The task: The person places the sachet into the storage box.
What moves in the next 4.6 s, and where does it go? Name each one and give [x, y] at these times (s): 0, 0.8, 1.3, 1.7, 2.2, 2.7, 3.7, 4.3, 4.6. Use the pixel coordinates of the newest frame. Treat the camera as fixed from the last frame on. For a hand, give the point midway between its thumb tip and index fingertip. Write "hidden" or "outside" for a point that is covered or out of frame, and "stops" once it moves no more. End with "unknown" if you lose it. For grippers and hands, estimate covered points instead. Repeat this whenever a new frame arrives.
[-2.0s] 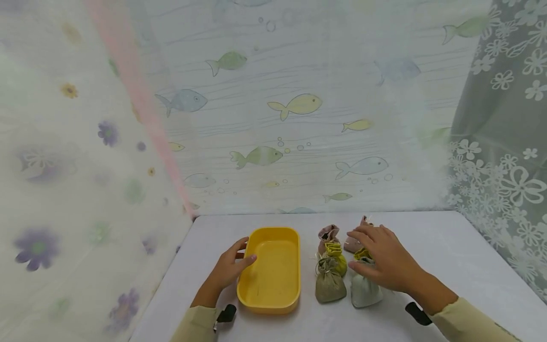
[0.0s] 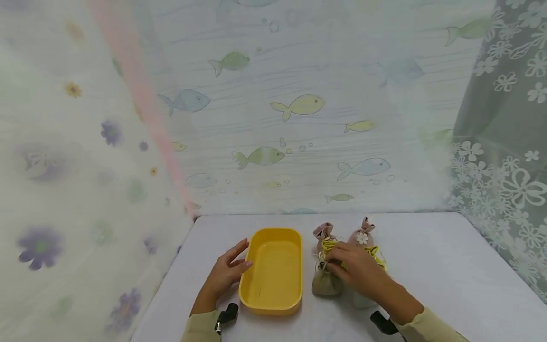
olive green sachet: [327, 280] [314, 261] [300, 249] [289, 247] [277, 248] [271, 247] stops
right hand: [322, 264] [312, 245] [297, 234] [285, 232] [271, 234] [264, 234] [263, 233] [271, 234] [279, 235]

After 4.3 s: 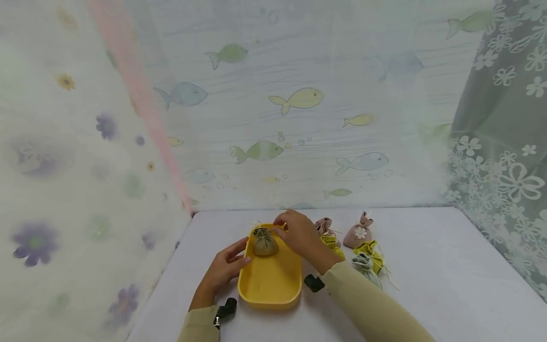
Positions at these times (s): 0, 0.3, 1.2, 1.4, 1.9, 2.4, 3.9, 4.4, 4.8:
pale blue-grey sachet: [365, 269] [365, 269] [365, 269] [365, 269] [365, 269] [365, 269] [365, 283] [361, 281] [358, 278]
right hand: [270, 229] [277, 230] [304, 246] [309, 250] [326, 255] [341, 260] [355, 263] stops

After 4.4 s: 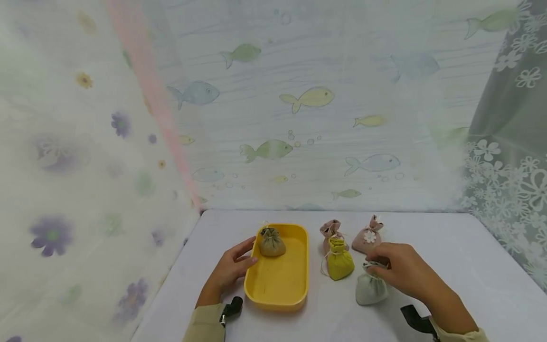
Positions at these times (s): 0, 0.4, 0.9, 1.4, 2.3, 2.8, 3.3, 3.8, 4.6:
pale blue-grey sachet: [371, 286] [367, 283] [367, 283] [363, 279] [349, 267] [336, 259] [327, 255] [315, 250] [298, 245]
right hand: [364, 267] [363, 266] [362, 266] [361, 262] [347, 250] [335, 242] [320, 237] [308, 233] [292, 228]

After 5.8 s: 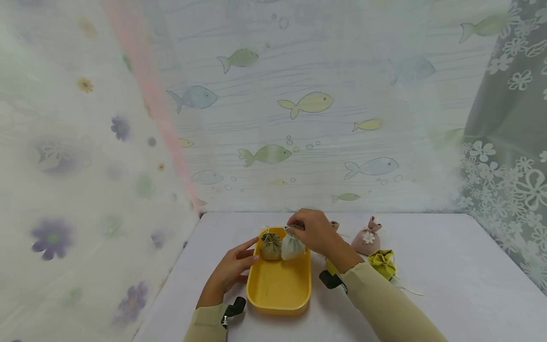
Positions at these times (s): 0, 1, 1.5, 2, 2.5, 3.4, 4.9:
right hand: [285, 228] [287, 234] [289, 235] [298, 238] [311, 243] [324, 245] [331, 248]

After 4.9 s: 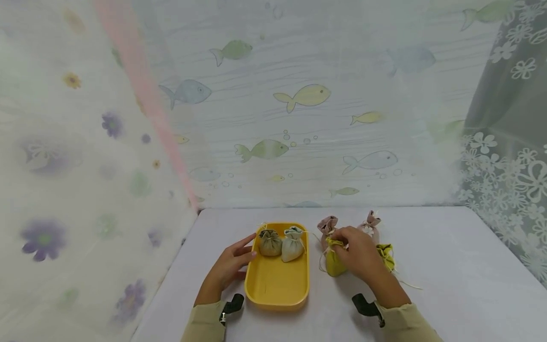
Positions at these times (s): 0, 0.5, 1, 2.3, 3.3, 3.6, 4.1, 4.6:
yellow-green sachet: [335, 259] [331, 258] [328, 258] [320, 253] [304, 250] [298, 251] [289, 250] [278, 256]
right hand: [330, 243] [327, 243] [325, 242] [318, 238] [302, 233] [295, 234] [285, 233] [273, 239]

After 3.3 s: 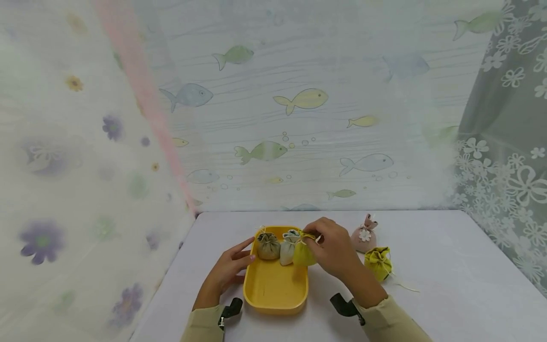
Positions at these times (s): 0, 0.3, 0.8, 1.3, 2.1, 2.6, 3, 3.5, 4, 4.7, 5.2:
yellow-green sachet: [303, 253] [297, 253] [288, 253] [277, 259] [270, 264] stops
right hand: [301, 236] [294, 237] [285, 236] [272, 242] [263, 246] [262, 251] [263, 251] [269, 251] [281, 249] [310, 251] [333, 252]

